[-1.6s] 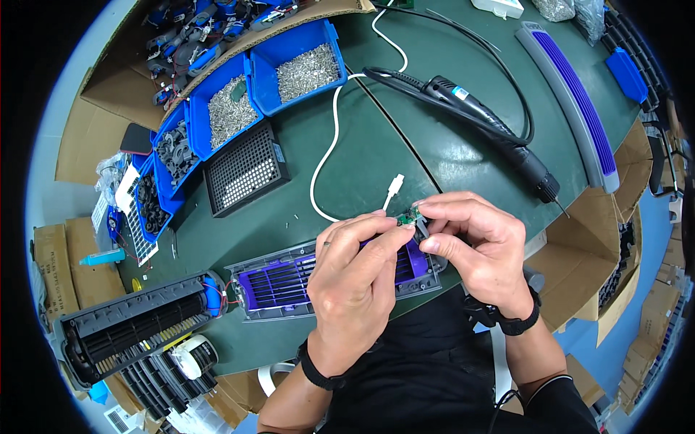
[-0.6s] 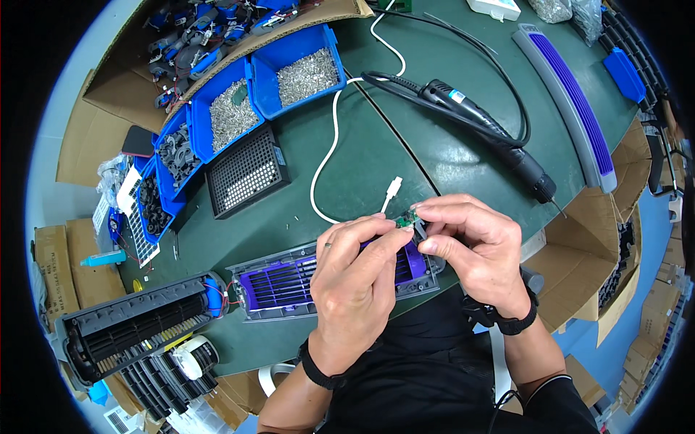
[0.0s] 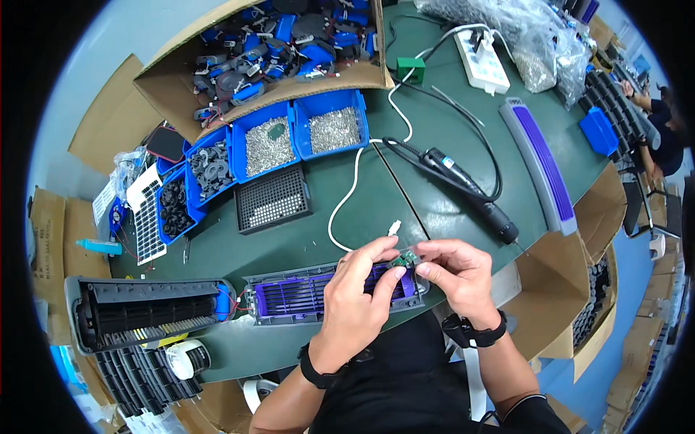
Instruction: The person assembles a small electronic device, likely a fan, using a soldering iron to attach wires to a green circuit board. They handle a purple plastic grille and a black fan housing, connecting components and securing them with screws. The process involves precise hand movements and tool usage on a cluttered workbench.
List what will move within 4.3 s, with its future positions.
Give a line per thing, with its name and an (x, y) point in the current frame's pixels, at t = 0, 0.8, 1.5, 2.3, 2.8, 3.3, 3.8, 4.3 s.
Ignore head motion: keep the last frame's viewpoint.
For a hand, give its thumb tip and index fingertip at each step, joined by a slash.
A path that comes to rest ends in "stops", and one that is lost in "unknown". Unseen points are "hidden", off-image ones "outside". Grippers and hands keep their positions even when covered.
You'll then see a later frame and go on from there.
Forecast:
black electric screwdriver: (470, 192) (466, 183) (521, 207) (489, 220) (490, 216) (488, 226) (518, 219) (528, 233)
small green circuit board: (403, 260) (385, 269) (403, 263) (402, 264) (401, 264) hidden hidden hidden
small gray plastic bracket: (414, 264) (413, 271) (411, 282) stops
left hand: (397, 271)/(389, 238) (376, 282)/(384, 257) (394, 271)/(402, 251) (393, 273)/(400, 255) (393, 273)/(399, 256) (399, 273)/(397, 263) (371, 239)/(369, 231) (370, 252)/(366, 232)
right hand: (419, 268)/(418, 244) (462, 205)/(474, 174) (486, 210)/(473, 157) (416, 240)/(426, 188) (411, 230)/(430, 195) (431, 239)/(430, 188) (496, 215)/(488, 173) (498, 231)/(496, 185)

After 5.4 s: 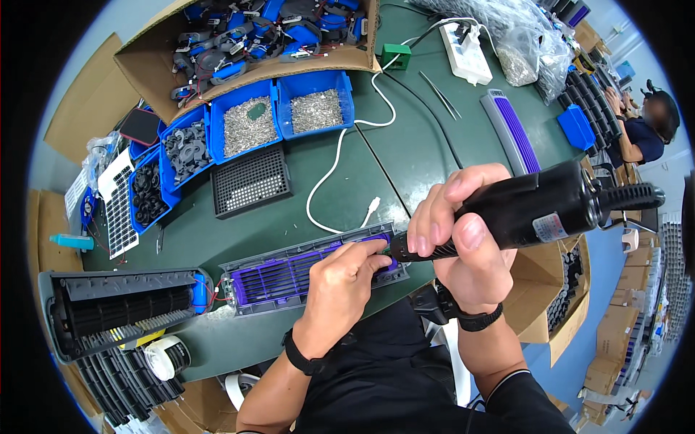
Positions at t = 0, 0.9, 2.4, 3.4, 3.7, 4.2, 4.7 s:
black electric screwdriver: (505, 214) (523, 232) (467, 170) stops
small green circuit board: (387, 253) hidden hidden (374, 239) (366, 247) (366, 262) (354, 258)
small gray plastic bracket: hidden hidden (401, 237) (421, 210) stops
left hand: (379, 258)/(381, 242) (382, 253)/(380, 243) (380, 259)/(383, 215) (363, 241)/(356, 212) (356, 253)/(353, 226) (371, 279)/(365, 229) (352, 267)/(355, 228)
right hand: (449, 226)/(458, 182) (487, 245)/(487, 187) (403, 252)/(412, 238) (386, 249)/(386, 232) (377, 251)/(375, 237) (372, 268)/(375, 241) (371, 264)/(370, 249)

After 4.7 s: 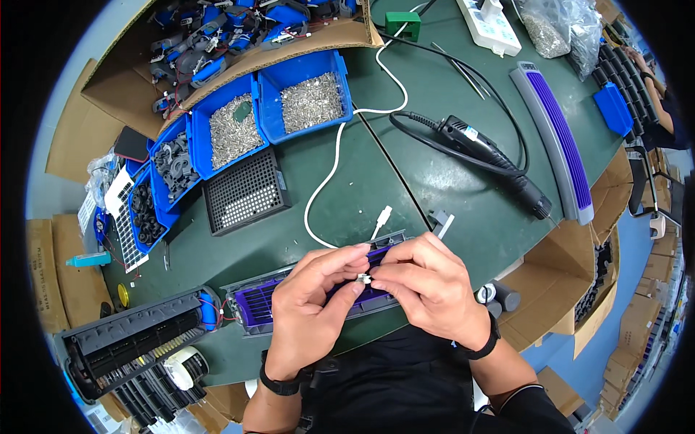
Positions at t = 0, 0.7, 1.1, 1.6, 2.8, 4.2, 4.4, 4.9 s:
left hand: (361, 287)/(362, 246) (345, 276)/(347, 263) (348, 275)/(348, 264) (344, 277)/(348, 269) (356, 289)/(353, 249) (366, 291)/(358, 259) (366, 291)/(359, 260) (367, 292)/(352, 255)

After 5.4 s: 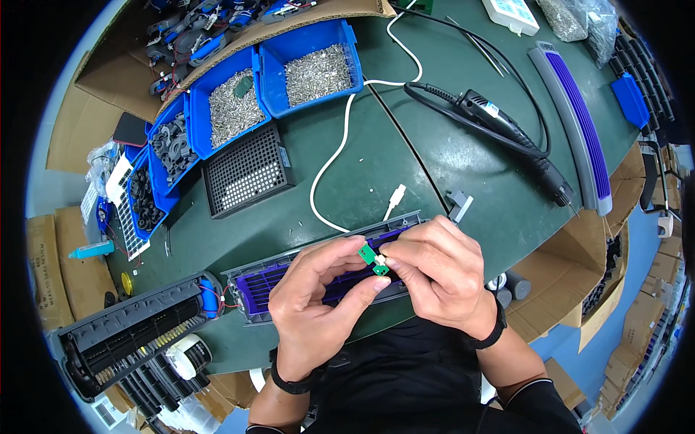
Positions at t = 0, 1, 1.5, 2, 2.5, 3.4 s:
gray fan panel with purple grille: (330, 272) (330, 272) (333, 270) (329, 267) (332, 259) (343, 239)
left hand: (379, 285)/(354, 238) (373, 276)/(354, 230) (376, 264)/(368, 248) (373, 258)/(372, 248) (378, 261)/(382, 252) (403, 253)/(398, 245)
right hand: (392, 261)/(390, 250) (394, 263)/(387, 252) (400, 258)/(391, 249) (408, 258)/(393, 248) (413, 256)/(395, 248) (430, 232)/(418, 232)

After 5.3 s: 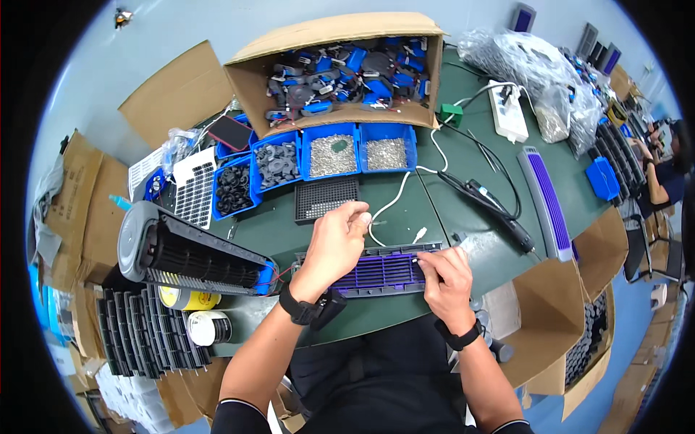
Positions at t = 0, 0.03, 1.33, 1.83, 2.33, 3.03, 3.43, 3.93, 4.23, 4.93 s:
small green circuit board: hidden hidden hidden hidden hidden hidden (152, 202) (283, 312) (383, 271) (399, 266)
white sheet of black labels: (194, 190) (194, 190) (196, 193) (188, 212) stops
left hand: (366, 221)/(364, 208) (365, 215)/(363, 201) (206, 236)/(213, 213) (210, 248)/(208, 232) (234, 177)/(235, 159) (233, 167)/(233, 155) (156, 214)/(152, 195) (294, 331)/(284, 288) (390, 289)/(388, 248) (400, 274)/(405, 246)
right hand: (425, 262)/(423, 256) (424, 262)/(423, 256) (442, 256)/(444, 253) (448, 265)/(449, 255) (446, 257)/(447, 249) (451, 261)/(451, 256) (440, 260)/(442, 255) (440, 257)/(439, 252) (426, 262)/(428, 256) (422, 270)/(426, 263)

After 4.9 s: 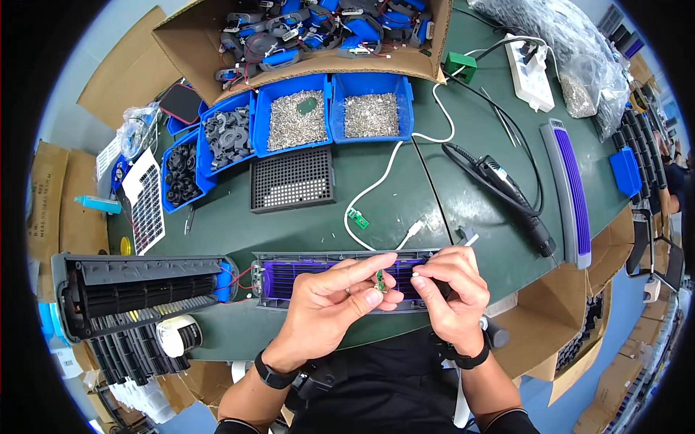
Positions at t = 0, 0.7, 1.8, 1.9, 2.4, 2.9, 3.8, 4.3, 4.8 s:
small green circuit board: (380, 282) (398, 286) (390, 276) (390, 274) (390, 280) (386, 280) (399, 282) (402, 282) (408, 279)
left hand: (382, 294)/(390, 253) (394, 297)/(390, 269) (384, 290)/(390, 251) (385, 291)/(393, 253) (393, 296)/(393, 260) (378, 288)/(390, 258) (389, 284)/(400, 258) (393, 286)/(401, 271) (401, 283)/(414, 264)
right hand: (413, 278)/(418, 272) (405, 289)/(404, 277) (410, 283)/(415, 277) (410, 281)/(414, 277) (407, 289)/(416, 283) (407, 287)/(416, 281) (406, 293)/(414, 289) (407, 291)/(417, 290) (411, 288)/(418, 286)

